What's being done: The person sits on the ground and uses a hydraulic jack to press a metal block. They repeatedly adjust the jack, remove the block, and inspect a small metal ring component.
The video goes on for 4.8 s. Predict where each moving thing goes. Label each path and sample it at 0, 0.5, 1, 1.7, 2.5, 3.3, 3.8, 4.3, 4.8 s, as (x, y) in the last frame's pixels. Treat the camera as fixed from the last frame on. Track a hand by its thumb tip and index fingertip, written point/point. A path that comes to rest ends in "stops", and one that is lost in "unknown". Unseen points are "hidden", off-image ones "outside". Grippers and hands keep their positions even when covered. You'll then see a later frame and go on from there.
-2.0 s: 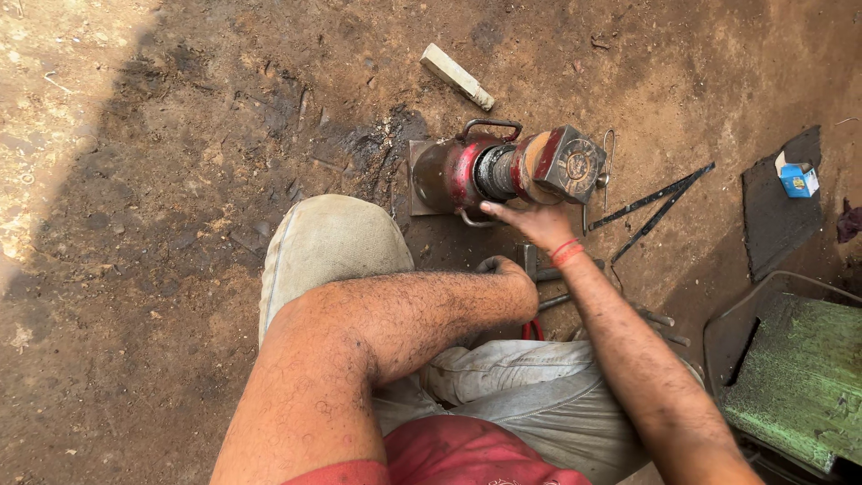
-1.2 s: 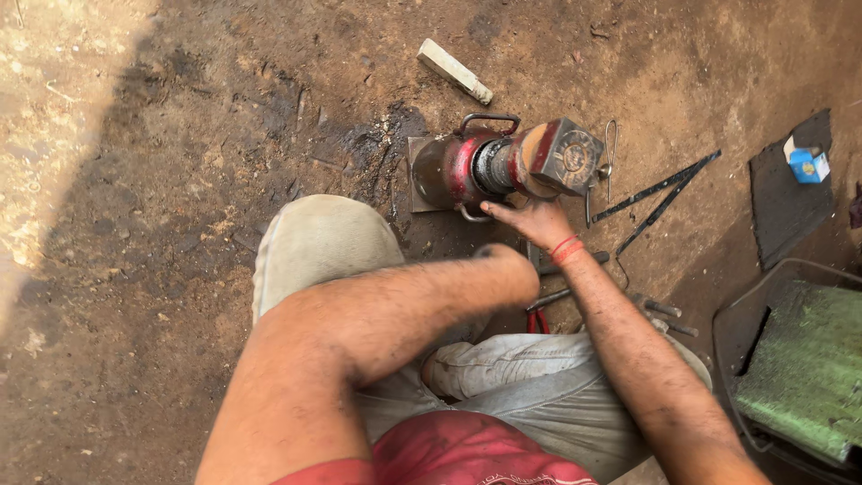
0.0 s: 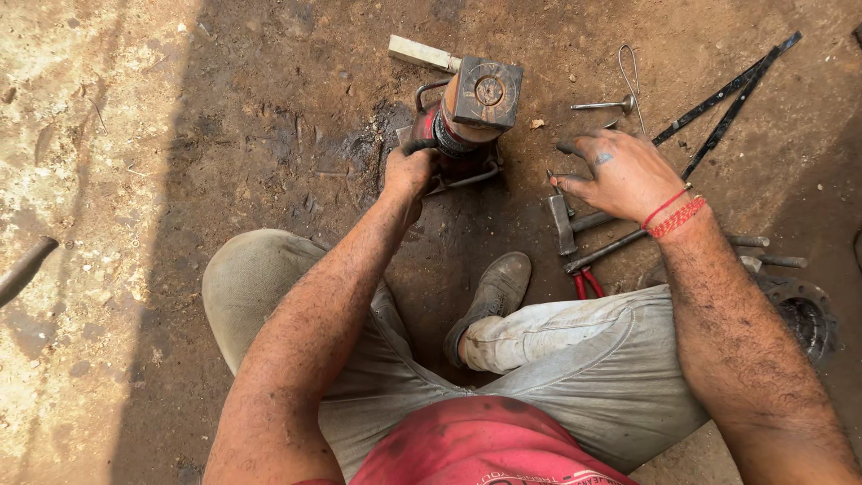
left hand: (436, 153)/(440, 142) (438, 153)/(443, 147) (439, 146)/(440, 150) (436, 146)/(429, 144) (433, 148)/(425, 143) (413, 122)/(398, 124) (380, 160)/(369, 149) (369, 158)/(358, 144) (389, 146)/(381, 101)
right hand: (557, 184)/(573, 149) (555, 188)/(567, 152) (554, 190)/(564, 157) (552, 193)/(559, 159) (548, 197)/(555, 161) (546, 196)/(551, 162) (543, 202)/(560, 177) (544, 206)/(554, 177) (546, 201)/(556, 171)

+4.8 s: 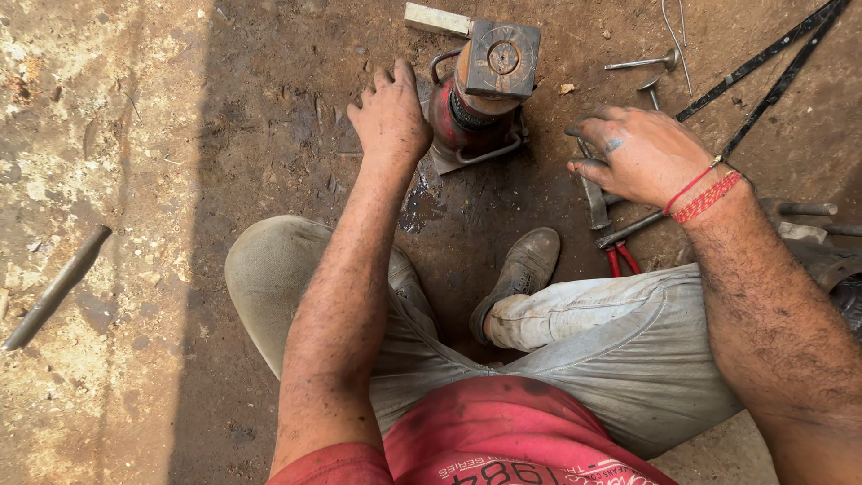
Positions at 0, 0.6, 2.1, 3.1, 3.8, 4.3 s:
left hand: (408, 121)/(398, 74) (448, 105)/(432, 54) (474, 106)/(475, 80) (480, 99)/(475, 88) (477, 89)/(465, 80) (480, 89)/(467, 81)
right hand: (574, 172)/(585, 138) (513, 131)/(565, 52) (493, 142)/(507, 114) (516, 141)/(528, 115) (508, 137)/(519, 106) (511, 136)/(521, 99)

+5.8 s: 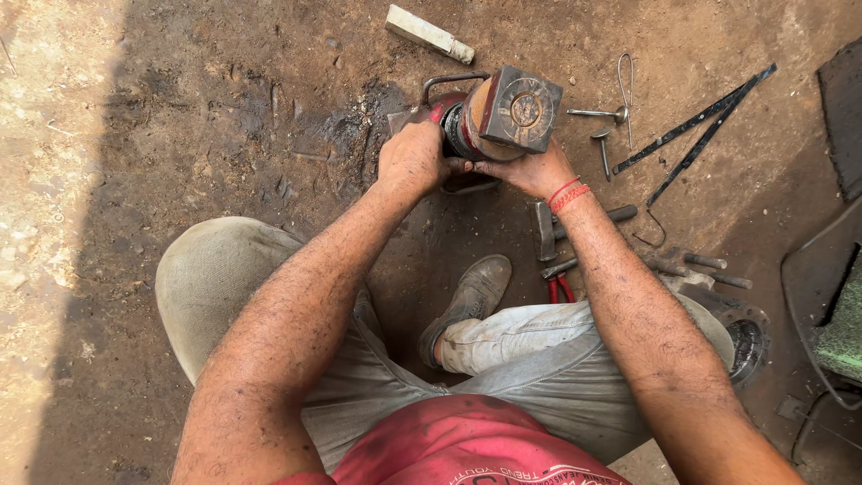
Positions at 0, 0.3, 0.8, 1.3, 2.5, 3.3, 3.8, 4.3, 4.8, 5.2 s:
left hand: (469, 175)/(435, 150) (466, 172)/(436, 145) (464, 170)/(444, 160) (458, 164)/(453, 164) (454, 156)/(454, 163) (448, 158)/(443, 163) (435, 163)/(429, 148) (435, 157)/(428, 142) (440, 163)/(428, 150) (394, 143)/(392, 136)

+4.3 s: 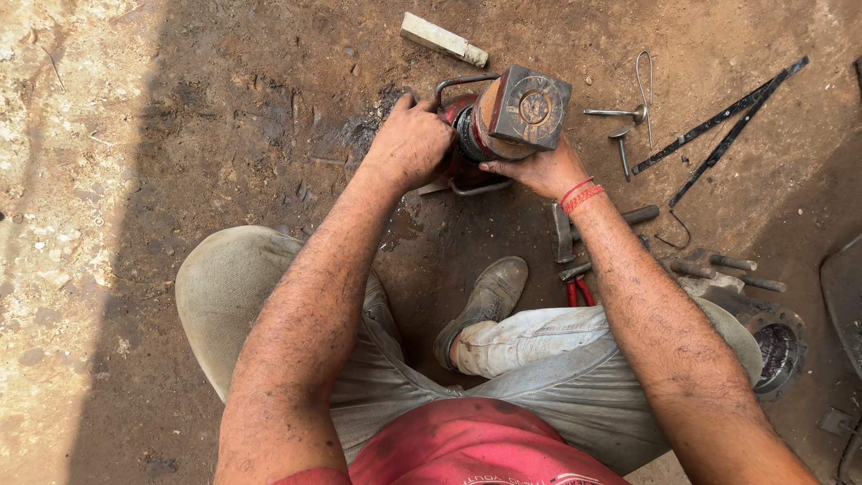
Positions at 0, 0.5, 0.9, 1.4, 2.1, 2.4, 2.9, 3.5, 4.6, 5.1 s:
thin curved wire piece: hidden hidden hidden hidden hidden hidden hidden (529, 200) (529, 202) (515, 214)
left hand: (449, 160)/(442, 145) (455, 166)/(443, 153) (410, 147)/(407, 140) (372, 161)/(367, 156) (371, 162)/(368, 160) (374, 162)/(368, 166) (375, 145)/(361, 135) (499, 225)/(501, 210) (515, 217)/(515, 203) (503, 228)/(499, 219)
right hand: (485, 173)/(500, 129) (486, 172)/(500, 130) (487, 172)/(506, 126) (477, 171)/(497, 120) (467, 178)/(489, 122) (468, 177)/(493, 118) (470, 179)/(490, 124) (562, 235)/(559, 193) (548, 217)/(547, 196) (534, 232)/(526, 212)

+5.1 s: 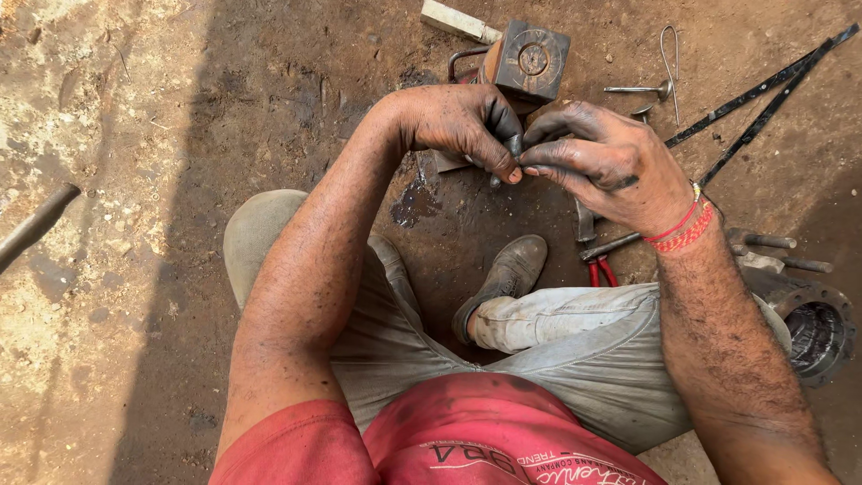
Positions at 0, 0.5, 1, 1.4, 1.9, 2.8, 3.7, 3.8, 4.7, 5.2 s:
small dark metal ring: hidden hidden hidden hidden hidden (573, 141) (572, 149) (568, 151) (493, 14) outside
thin curved wire piece: (520, 164) (543, 147) (663, 130) (669, 130) (669, 120) (585, 139) (574, 154) (571, 156) hidden hidden
left hand: (510, 181)/(508, 175) (495, 126)/(491, 127) (408, 151)/(409, 150) (405, 157)/(410, 152) (405, 147)/(411, 134) (561, 148)/(562, 141) (558, 155)/(561, 141) (554, 155)/(557, 142) (477, 18)/(476, 13) outside
right hand: (537, 179)/(528, 156) (564, 152)/(567, 131) (673, 139)/(692, 126) (684, 142)/(702, 131) (672, 130)/(694, 116) (599, 149)/(588, 140) (590, 160)/(575, 152) (586, 162)/(571, 153) (686, 147)/(681, 136) (671, 142)/(653, 133)

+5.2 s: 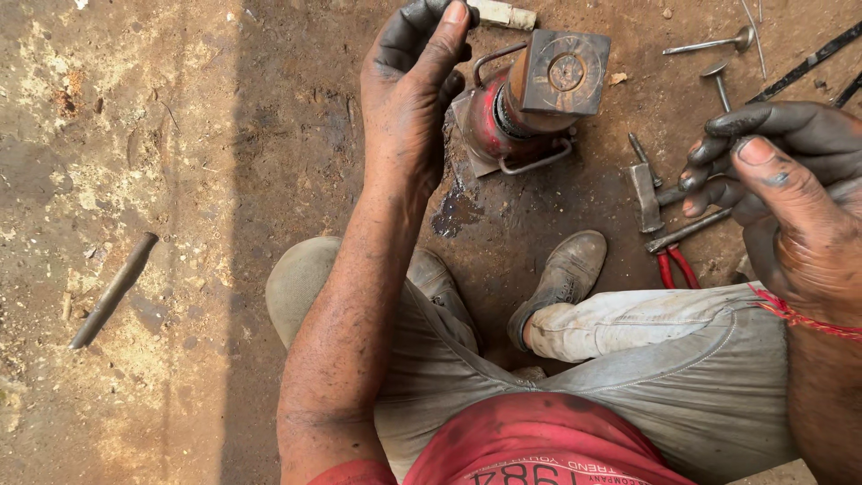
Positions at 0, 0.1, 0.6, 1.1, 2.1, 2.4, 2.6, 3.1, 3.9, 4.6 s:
small dark metal ring: (470, 11) (470, 6) outside (448, 39) (451, 60) hidden hidden hidden (492, 26) (482, 58)
left hand: (456, 19)/(456, 15) (457, 19)/(457, 12) (475, 6)/outside (437, 40)/(434, 38) (444, 65)/(438, 59) (423, 64)/(421, 59) (425, 60)/(425, 60) (451, 65)/(446, 54) (485, 36)/(486, 32) (466, 66)/(468, 64)
right hand: (754, 149)/(728, 136) (769, 144)/(737, 135) (835, 118)/(802, 120) outside outside outside/(846, 100) (594, 209)/(591, 185) (578, 256)/(589, 233) (633, 260)/(630, 206) (621, 297)/(594, 276)

